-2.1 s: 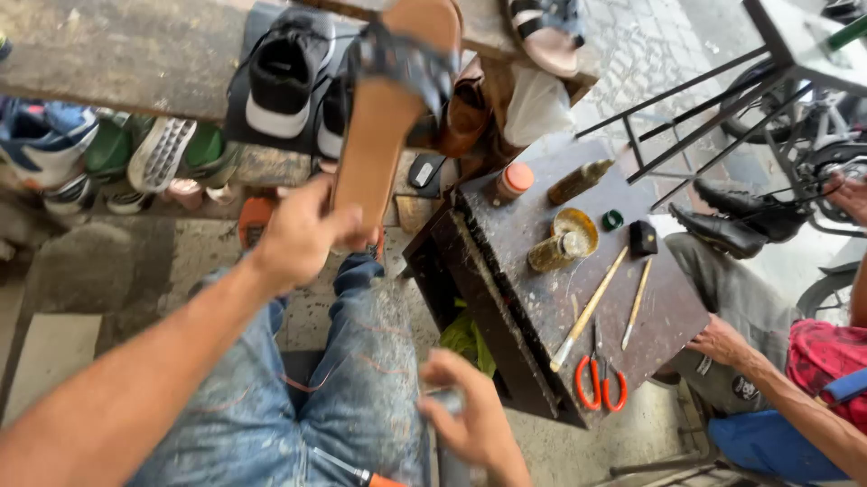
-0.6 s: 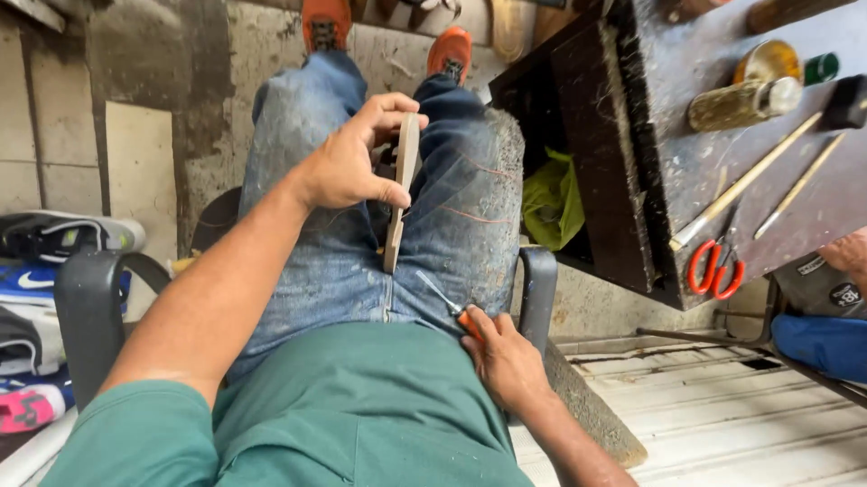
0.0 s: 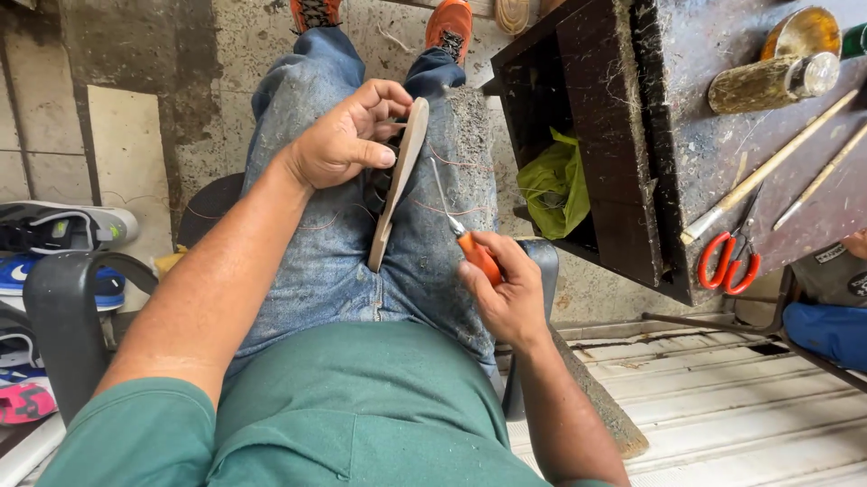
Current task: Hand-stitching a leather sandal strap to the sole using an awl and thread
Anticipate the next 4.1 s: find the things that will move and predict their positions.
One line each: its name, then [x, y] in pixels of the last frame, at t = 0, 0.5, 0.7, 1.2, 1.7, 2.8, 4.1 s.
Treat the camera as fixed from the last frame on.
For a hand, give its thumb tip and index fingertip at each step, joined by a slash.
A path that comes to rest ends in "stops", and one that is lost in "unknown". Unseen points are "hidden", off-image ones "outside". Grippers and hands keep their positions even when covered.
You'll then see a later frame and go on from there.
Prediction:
tan sandal with black straps: [398, 183] [405, 181] [413, 188] [426, 197] [411, 188] [412, 190] [406, 186]
orange-handled awl: [467, 241] [453, 233] [469, 239] [521, 248] [481, 225] [511, 213] [487, 191]
orange-brown thread: [450, 210] [450, 210] [450, 210] [450, 210] [450, 210] [354, 203] [351, 192]
left hand: [392, 162]/[406, 106] [394, 161]/[400, 126] [413, 172]/[419, 136] [454, 194]/[465, 157] [420, 155]/[428, 137] [446, 178]/[451, 158] [439, 173]/[442, 161]
right hand: [463, 265]/[471, 237] [445, 253]/[453, 222] [462, 262]/[473, 228] [512, 267]/[525, 229] [479, 241]/[481, 205] [524, 237]/[507, 200] [505, 217]/[478, 182]

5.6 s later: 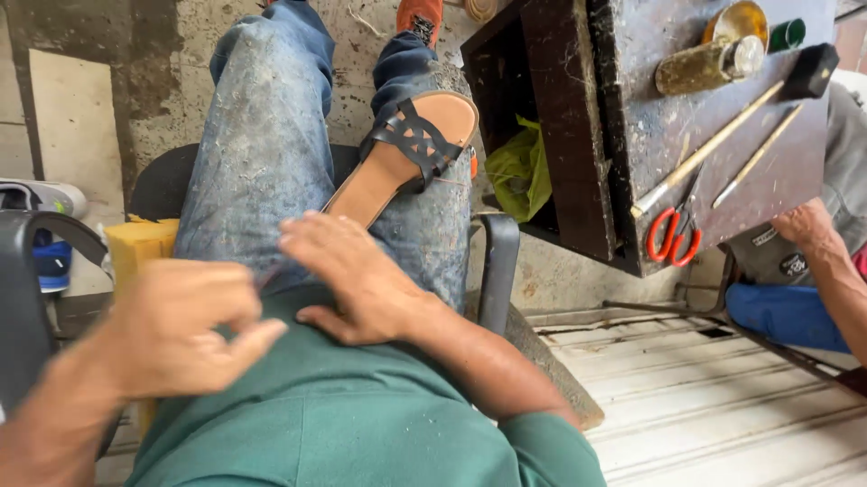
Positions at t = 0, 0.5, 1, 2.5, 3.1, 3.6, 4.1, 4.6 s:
tan sandal with black straps: [402, 158] [402, 158] [402, 158] [420, 141] [425, 157] [424, 172] [419, 175] [412, 159]
orange-handled awl: [473, 165] [473, 165] [473, 165] [476, 152] [470, 180] [476, 195] [468, 189] [547, 246]
orange-brown thread: [268, 275] [158, 430] [173, 297] [399, 174] [445, 182] [456, 193] [455, 188] [452, 163]
right hand: [305, 310]/[289, 244] [308, 397]/[282, 391] [377, 283]/[372, 278] [475, 162]/[475, 141] [462, 182]/[454, 192] [474, 198]/[475, 217] [470, 191]/[465, 189] [452, 168]/[471, 173]

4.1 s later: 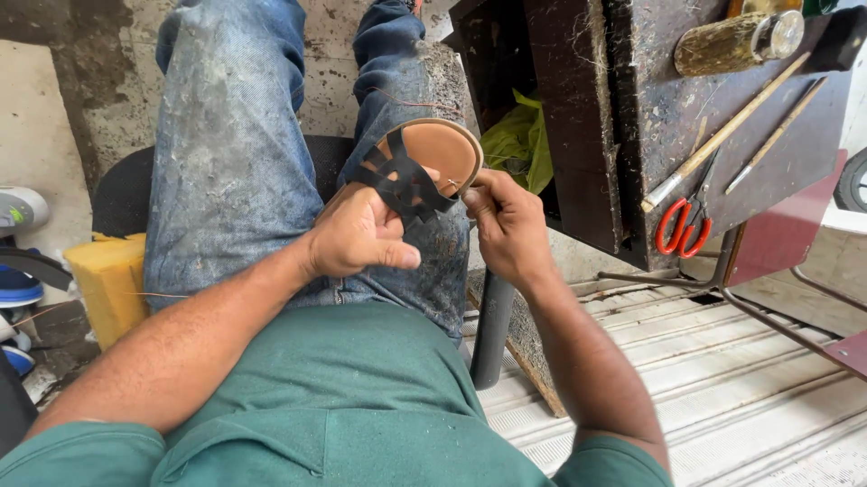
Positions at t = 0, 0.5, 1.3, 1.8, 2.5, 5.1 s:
tan sandal with black straps: [410, 176] [402, 153] [394, 158] [383, 156] [364, 149] [344, 202]
orange-handled awl: [467, 193] [558, 256] [689, 347] [559, 227] [512, 184] hidden
orange-brown thread: [451, 184] [447, 154] [509, 186] [312, 157] [232, 112] hidden
green bottle cap: [818, 4] hidden hidden hidden hidden outside
left hand: [419, 242]/[416, 216] [398, 206]/[385, 184] [389, 196]/[376, 168] [256, 249]/[230, 185] [397, 151]/[407, 39] outside
right hand: [468, 189]/[462, 187] [447, 161]/[469, 165] [578, 290]/[613, 288] [524, 256]/[556, 225] [489, 170]/[490, 147] [392, 90]/[443, 120]

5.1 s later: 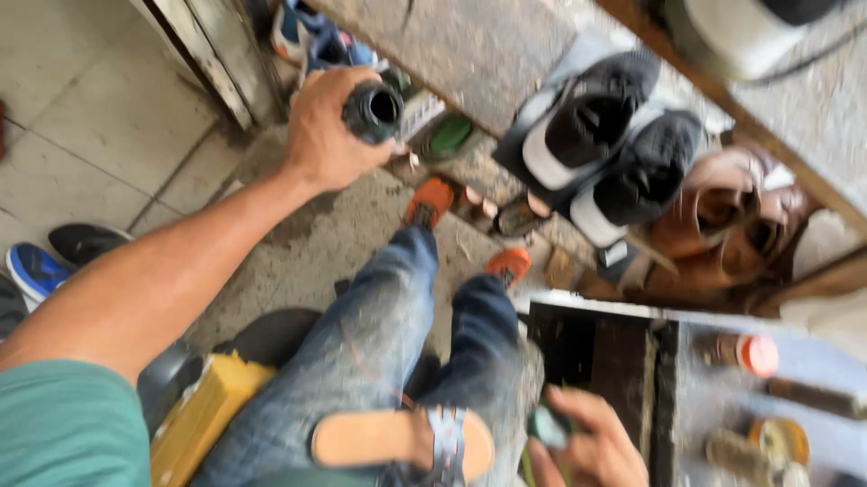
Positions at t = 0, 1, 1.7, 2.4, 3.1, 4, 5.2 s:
dark plastic bottle: [366, 115] [475, 375] [474, 385] [446, 375] [459, 402] [456, 407] [451, 409]
green bottle cap: [547, 427] [525, 409] [536, 434] [446, 339] [507, 457] [463, 384] [451, 372]
left hand: [401, 145]/[377, 85] [490, 417]/[502, 357] [477, 407]/[492, 356] [436, 381]/[454, 325] [451, 382]/[471, 371] [450, 409]/[475, 373] [450, 422]/[464, 366]
right hand: [535, 438]/[559, 472] [501, 435]/[525, 408] [485, 486]/[542, 431] outside/[797, 481] [491, 483]/[506, 469] outside outside/[740, 460]

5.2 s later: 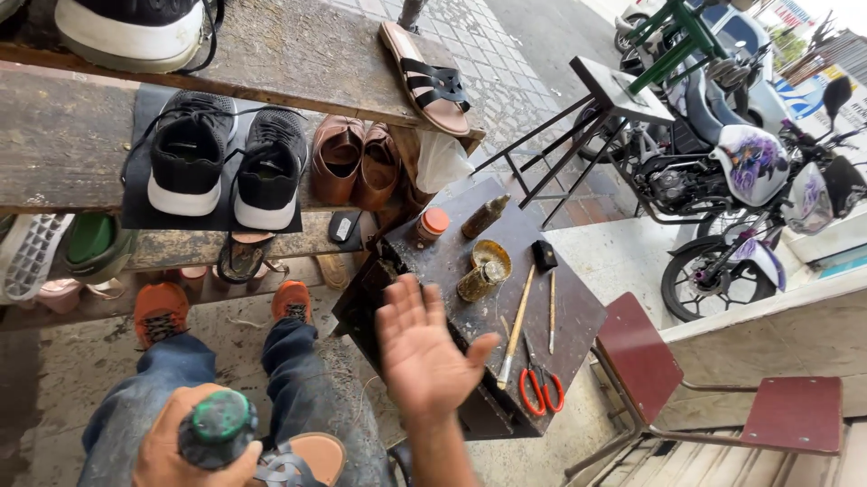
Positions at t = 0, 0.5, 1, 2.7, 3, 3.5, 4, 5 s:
tan sandal with black straps: [298, 464] [298, 464] hidden [297, 457] [303, 472] [292, 455] [276, 450] [260, 446]
orange-brown thread: hidden hidden hidden [356, 422] [356, 422] [356, 422] [366, 389] [316, 385]
dark plastic bottle: [214, 433] [228, 436] [235, 481] hidden hidden [526, 267] stops
green bottle cap: [221, 413] [243, 416] [316, 439] hidden hidden hidden hidden hidden
left hand: [255, 448]/[230, 398] [269, 451]/[248, 401] outside/[295, 439] outside/[278, 453] outside/[311, 459] [306, 472]/[300, 441] [295, 429]/[263, 419] [243, 428]/[254, 408]
right hand: [495, 334]/[432, 282] [365, 404]/[349, 362] [303, 472]/[309, 435] [529, 343]/[532, 340] outside outside/[356, 436] [449, 369]/[448, 357] outside

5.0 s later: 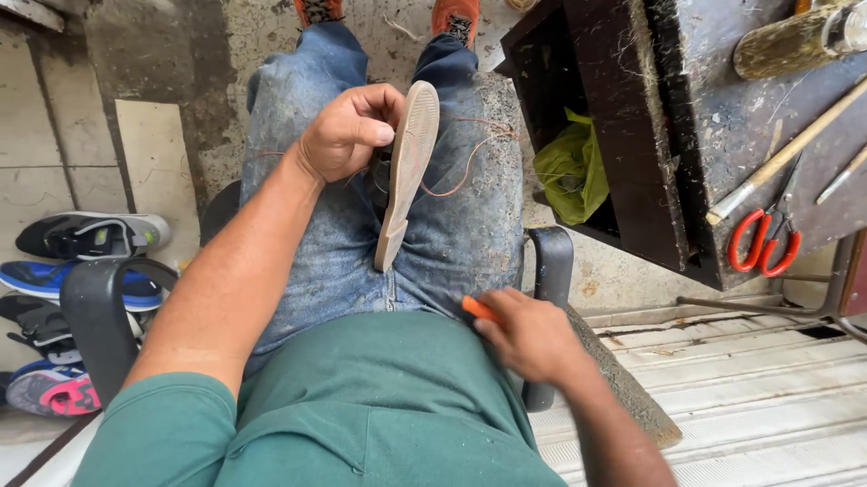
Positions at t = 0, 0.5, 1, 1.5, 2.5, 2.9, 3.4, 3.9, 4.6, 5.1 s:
tan sandal with black straps: [405, 176] [415, 174] [421, 174] [422, 172] [435, 175] [438, 186] [428, 182] stops
orange-handled awl: [477, 310] [481, 216] [608, 195] [494, 206] [516, 220] [522, 221] [518, 187] [499, 167] [489, 158] [495, 164]
orange-brown thread: [467, 162] [467, 162] [467, 162] [467, 162] [467, 162] [467, 162] [277, 171] [266, 176] stops
left hand: [390, 145]/[404, 126] [413, 140]/[427, 123] [419, 141]/[431, 125] [415, 143]/[432, 125] [446, 160]/[448, 141] [466, 167]/[470, 154] [458, 167]/[459, 155] [454, 170]/[449, 157] stops
right hand: [478, 323]/[478, 305] [473, 245]/[481, 209] [570, 218]/[595, 196] [484, 240]/[496, 199] [519, 252]/[518, 215] [539, 258]/[535, 216] [549, 228]/[538, 192] [541, 219]/[527, 182] [530, 211]/[515, 173] [530, 215]/[517, 178]

